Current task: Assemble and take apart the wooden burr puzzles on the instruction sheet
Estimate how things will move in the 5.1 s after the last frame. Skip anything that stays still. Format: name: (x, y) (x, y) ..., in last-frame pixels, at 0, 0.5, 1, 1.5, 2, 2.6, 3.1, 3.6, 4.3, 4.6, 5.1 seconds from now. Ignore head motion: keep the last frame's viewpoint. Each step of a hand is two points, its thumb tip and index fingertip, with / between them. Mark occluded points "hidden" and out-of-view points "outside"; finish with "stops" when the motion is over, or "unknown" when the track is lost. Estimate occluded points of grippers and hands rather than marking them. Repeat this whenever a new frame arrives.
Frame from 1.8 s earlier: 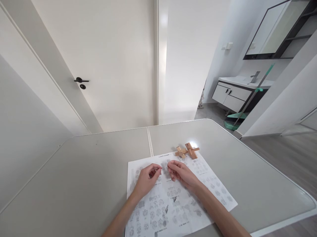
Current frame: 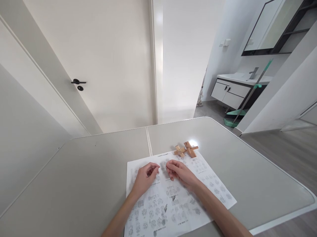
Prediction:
flat wooden puzzle piece with oval slot: (191, 149) (191, 149) (191, 149) (191, 149) (191, 149) (191, 149) (191, 149) (190, 148) (193, 147) (181, 148) (156, 173)
flat wooden puzzle piece with side notch: (190, 149) (190, 149) (190, 149) (190, 149) (190, 149) (190, 149) (190, 149) (189, 148) (192, 148) (181, 147) (158, 173)
left hand: (159, 167)/(160, 170) (145, 160)/(147, 162) (146, 161)/(147, 163) (158, 174)/(161, 176) (157, 173)/(160, 174) (157, 172)/(160, 175) (156, 172)/(159, 175) (157, 172)/(159, 175) (156, 172)/(159, 175) (158, 172)/(159, 174) (161, 188)/(161, 162)
right hand: (167, 164)/(169, 170) (165, 165)/(168, 171) (166, 165)/(168, 171) (164, 166)/(167, 173) (165, 165)/(167, 172) (173, 155)/(174, 162) (183, 149)/(180, 158) (190, 148)/(187, 156) (190, 147)/(187, 155) (178, 154)/(177, 163) (161, 178)/(168, 189)

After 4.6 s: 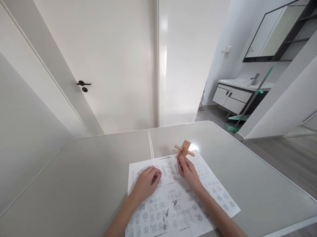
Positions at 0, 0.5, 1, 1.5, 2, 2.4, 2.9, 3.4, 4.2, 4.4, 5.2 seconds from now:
flat wooden puzzle piece with oval slot: (184, 151) (159, 175) (156, 171) (161, 173) (160, 174) (159, 172) (160, 168) (159, 165) stops
flat wooden puzzle piece with C-shaped notch: hidden (159, 173) (155, 167) (159, 171) (158, 173) (157, 171) (159, 168) stops
flat wooden puzzle piece with side notch: (184, 150) (161, 175) (158, 171) (156, 173) (155, 175) (153, 172) (153, 167) (155, 162) (154, 162) (156, 159) (157, 158)
left hand: (160, 174)/(161, 177) (164, 191)/(164, 165) (159, 179)/(160, 165) (167, 186)/(161, 162) (167, 192)/(162, 163) (167, 193)/(159, 161) (166, 184)/(156, 164) (161, 175)/(157, 173) (161, 173)/(155, 174) (161, 172)/(158, 170) (158, 173)/(157, 168)
right hand: (181, 157)/(179, 166) (164, 181)/(170, 192) (162, 179)/(169, 188) (165, 168)/(169, 178) (165, 169)/(170, 179) (165, 167)/(169, 185) (166, 165)/(166, 181) (165, 167)/(163, 178) (164, 167)/(164, 177) (166, 166)/(165, 176) (165, 169)/(166, 179)

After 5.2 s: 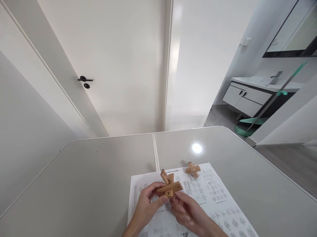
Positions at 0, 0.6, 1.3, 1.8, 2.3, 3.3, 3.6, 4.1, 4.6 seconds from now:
flat wooden puzzle piece with oval slot: (170, 184) (167, 179) (168, 179) (167, 180) (161, 190) (168, 196) (168, 197) stops
flat wooden puzzle piece with C-shaped notch: (169, 189) (166, 183) (142, 186) (143, 180) (143, 171) stops
flat wooden puzzle piece with side notch: (165, 177) (163, 174) (163, 173) (162, 174) (157, 186) (159, 190) stops
left hand: (167, 198)/(166, 188) (160, 186)/(162, 190) (140, 175)/(143, 180) (150, 185)/(145, 170) (150, 180)/(154, 182) (152, 182)/(155, 187) (151, 180)/(154, 186) stops
right hand: (175, 191)/(176, 205) (173, 185)/(174, 197) (174, 180)/(173, 193) (172, 181)/(172, 194) (168, 189)/(168, 205) (172, 193)/(165, 188) (169, 193)/(166, 190) (170, 193)/(168, 190) (170, 195)/(168, 190)

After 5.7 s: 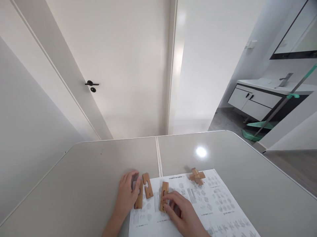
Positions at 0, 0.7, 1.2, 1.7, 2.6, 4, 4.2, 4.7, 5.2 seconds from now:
flat wooden puzzle piece with oval slot: (164, 196) (158, 190) (153, 192) (151, 190) stops
flat wooden puzzle piece with C-shaped notch: (147, 185) (151, 190) (148, 192) (144, 187) stops
flat wooden puzzle piece with side notch: (139, 196) (148, 198) (145, 198) (138, 187) (139, 184) stops
left hand: (140, 178)/(140, 175) (156, 198)/(159, 180) (153, 202)/(158, 180) (142, 182)/(141, 170) (134, 181)/(136, 173) (136, 175)/(137, 174) (136, 175)/(137, 174) (134, 177)/(137, 176) (131, 178)/(136, 176)
right hand: (166, 205)/(162, 203) (166, 210)/(160, 205) (167, 208)/(161, 198) (167, 208)/(162, 201) (168, 209)/(163, 205) (166, 205)/(163, 207) (166, 204)/(164, 209) (166, 207)/(165, 214) (167, 206)/(166, 214)

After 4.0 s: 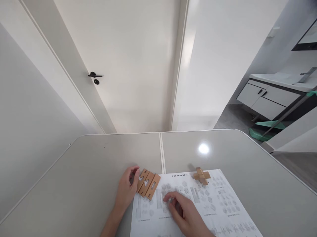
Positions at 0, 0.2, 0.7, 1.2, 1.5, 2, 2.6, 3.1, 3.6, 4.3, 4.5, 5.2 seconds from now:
small pale wooden block burr puzzle: (201, 176) (201, 176) (201, 176) (201, 176) (201, 176) (201, 176) (203, 178) (202, 174) (200, 174) (168, 192) (169, 191) (169, 197)
left hand: (138, 171)/(139, 170) (138, 171)/(139, 170) (137, 172)/(140, 171) (133, 173)/(138, 171) (132, 171)/(138, 170) (135, 171)/(139, 169) (135, 170)/(139, 169) (134, 170)/(138, 169) (137, 174)/(140, 174) (171, 197)/(174, 192) (172, 198)/(167, 181) (174, 208)/(170, 186)
right hand: (168, 203)/(166, 204) (168, 202)/(166, 205) (169, 205)/(167, 211) (169, 204)/(168, 211) (177, 195)/(175, 199) (198, 178)/(195, 169) (201, 175)/(197, 167) (199, 175)/(197, 171) (197, 176)/(198, 177) (180, 204)/(176, 208) (179, 198)/(174, 194) (180, 201)/(176, 209)

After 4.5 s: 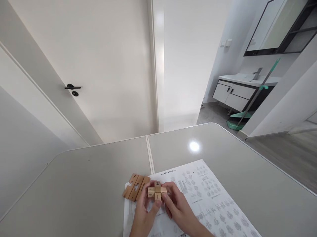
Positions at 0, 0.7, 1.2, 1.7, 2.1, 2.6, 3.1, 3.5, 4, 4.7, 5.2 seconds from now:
small pale wooden block burr puzzle: (158, 192) (158, 197) (158, 199) (158, 202) (161, 208) (161, 203) (161, 201) (157, 197) (152, 192) (158, 197) (159, 199)
left hand: (159, 196)/(155, 181) (162, 205)/(158, 186) (162, 209)/(163, 190) (157, 214)/(164, 192) (160, 231)/(168, 197) (171, 219)/(165, 189) (169, 215)/(163, 188) (160, 208)/(160, 186) (152, 198)/(157, 185) (165, 207)/(162, 184) (166, 210)/(163, 186)
right hand: (165, 193)/(161, 192) (165, 196)/(164, 205) (162, 205)/(162, 217) (164, 207)/(158, 226) (163, 220)/(161, 227) (162, 206)/(157, 202) (160, 204)/(158, 200) (159, 204)/(158, 200) (160, 205)/(158, 200) (163, 199)/(159, 195) (164, 198)/(161, 198)

